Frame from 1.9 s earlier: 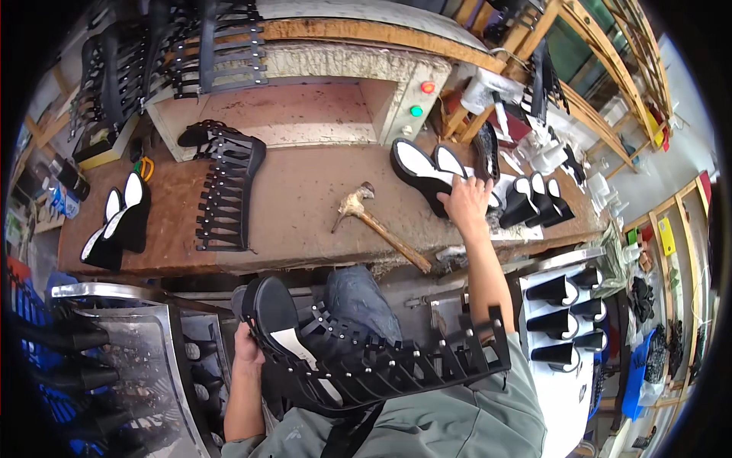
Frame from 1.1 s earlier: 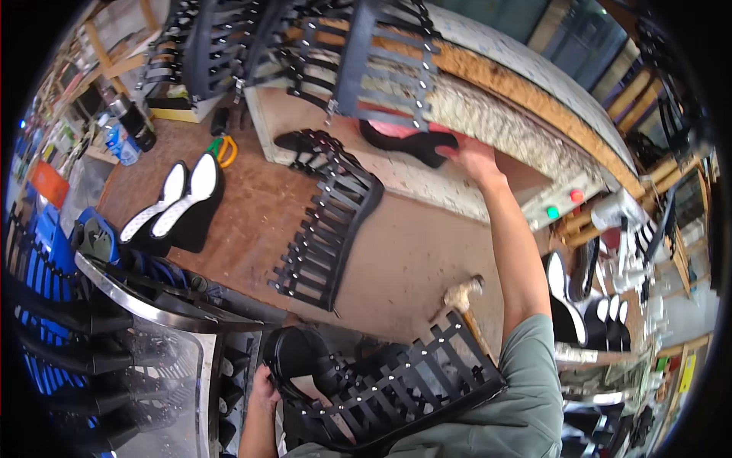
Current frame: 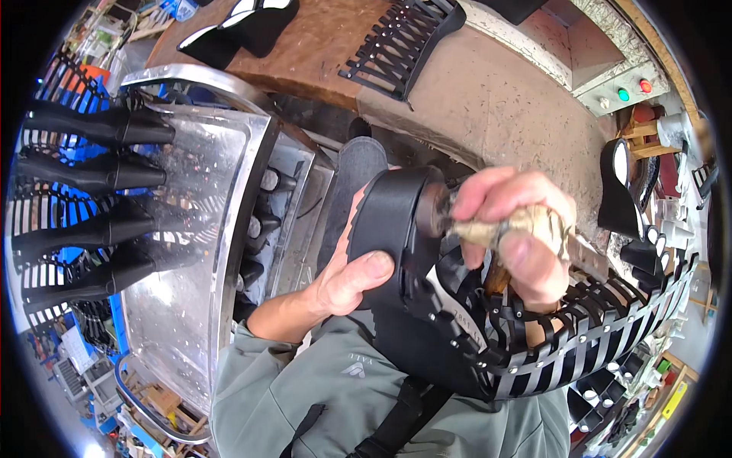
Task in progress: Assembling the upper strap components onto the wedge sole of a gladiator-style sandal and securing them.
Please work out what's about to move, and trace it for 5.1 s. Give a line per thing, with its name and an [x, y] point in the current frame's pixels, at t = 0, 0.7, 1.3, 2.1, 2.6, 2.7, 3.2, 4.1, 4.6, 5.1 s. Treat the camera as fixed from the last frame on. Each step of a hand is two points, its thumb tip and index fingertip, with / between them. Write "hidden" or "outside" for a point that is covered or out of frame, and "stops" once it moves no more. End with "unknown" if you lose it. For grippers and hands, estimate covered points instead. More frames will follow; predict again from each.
black gladiator wedge sandal: [469, 321] [462, 314] [431, 294] [414, 293] [433, 305] [432, 299] [438, 298] [516, 320] [509, 344] [498, 249]
wooden-handled hammer: [503, 238] [506, 235] [524, 273] [511, 349] [506, 298] [517, 298] [508, 302] hidden hidden [530, 261]
left hand: [386, 261]/[407, 190] [407, 243]/[415, 174] [435, 187]/[445, 167] [382, 187]/[404, 183] [435, 198]/[439, 174] [433, 207]/[440, 175] [427, 233]/[431, 176] [421, 345]/[436, 277] [416, 363]/[441, 303] [500, 193]/[497, 204]
right hand: [504, 244]/[488, 209] [507, 260]/[514, 215] [512, 301]/[481, 292] [491, 375]/[473, 343] [491, 310]/[489, 279] [495, 304]/[496, 270] [476, 300]/[481, 268] [480, 213]/[457, 208] [515, 198]/[488, 198] [579, 241]/[529, 227]

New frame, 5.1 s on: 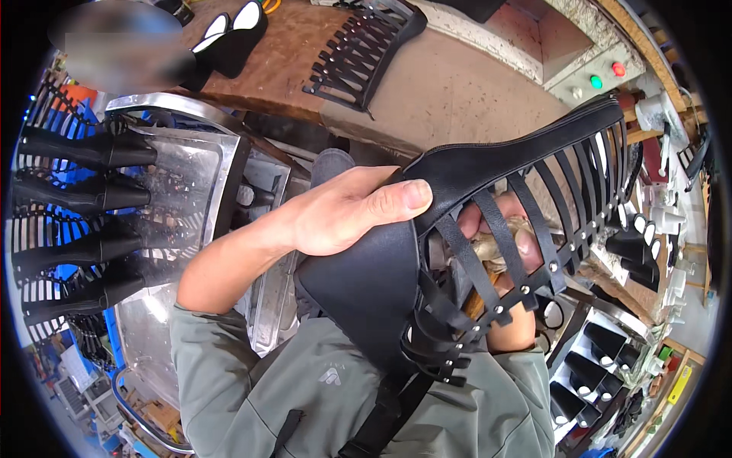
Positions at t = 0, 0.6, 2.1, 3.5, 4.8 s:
black gladiator wedge sandal: [446, 246] [443, 252] [443, 249] [405, 252] [369, 162]
wooden-handled hammer: [485, 258] [476, 296] [486, 291] [467, 350] [503, 211]
left hand: [434, 188]/[450, 202] [441, 183]/[443, 217] [380, 160]/[418, 193] [333, 245]/[368, 242] [283, 185]/[351, 180]
right hand: [536, 233]/[483, 222] [514, 312]/[479, 287] [521, 295]/[477, 275] [443, 376]/[432, 363] [471, 209]/[467, 193]

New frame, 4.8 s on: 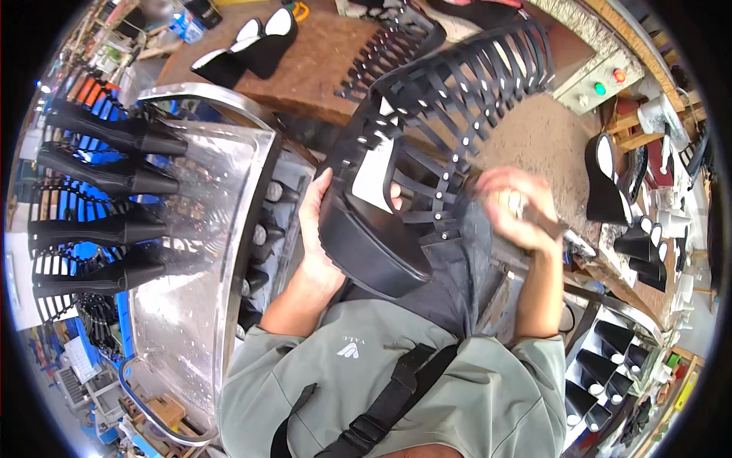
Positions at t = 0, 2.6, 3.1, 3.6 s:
black gladiator wedge sandal: [400, 160] [509, 196] [503, 189] [483, 187]
wooden-handled hammer: [517, 206] [510, 149] [510, 149] hidden
left hand: [321, 178]/[383, 176] [397, 253]/[387, 241] [408, 288]/[396, 248] [368, 234]/[360, 222]

